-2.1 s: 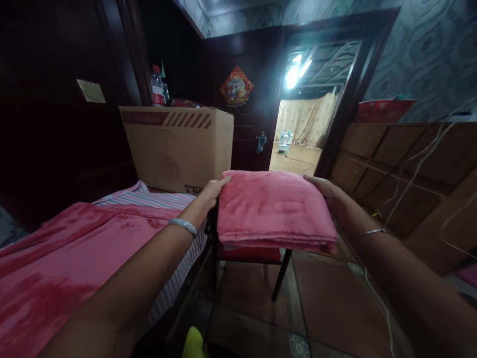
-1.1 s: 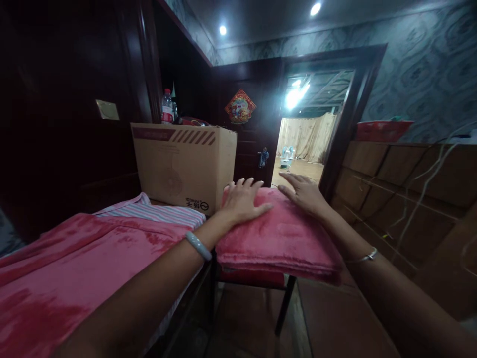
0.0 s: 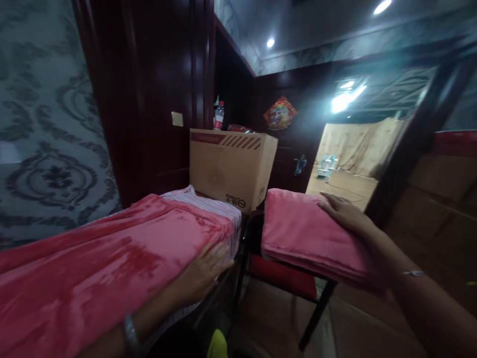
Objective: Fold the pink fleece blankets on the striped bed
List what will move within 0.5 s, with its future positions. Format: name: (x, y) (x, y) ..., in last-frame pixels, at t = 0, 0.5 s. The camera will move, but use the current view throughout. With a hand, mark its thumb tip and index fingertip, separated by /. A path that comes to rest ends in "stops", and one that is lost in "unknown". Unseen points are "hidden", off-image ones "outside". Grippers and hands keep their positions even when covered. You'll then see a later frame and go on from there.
left hand: (214, 279)/(232, 262) outside
right hand: (317, 203)/(318, 196) (233, 252)/(226, 237)

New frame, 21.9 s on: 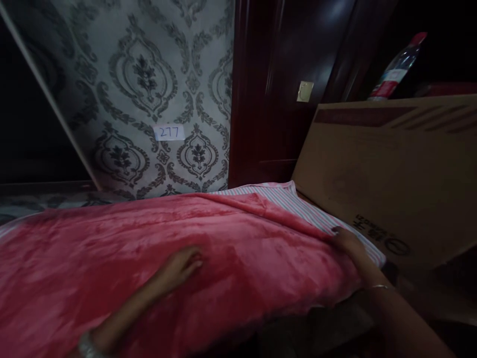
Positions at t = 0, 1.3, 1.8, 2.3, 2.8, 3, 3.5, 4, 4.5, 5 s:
large coral-pink fleece blanket: (149, 268) (178, 233) (187, 236) (186, 236) (188, 230) stops
left hand: (200, 259)/(203, 258) (217, 224)/(219, 217) (219, 224)/(221, 217) (219, 226)/(220, 218) (218, 226)/(219, 218) (220, 227)/(222, 215) stops
right hand: (330, 235)/(329, 231) (251, 216)/(251, 206) (281, 176)/(279, 175) (277, 184)/(279, 185) (261, 187)/(259, 186) (262, 184)/(260, 184) (262, 183)/(260, 184) unknown

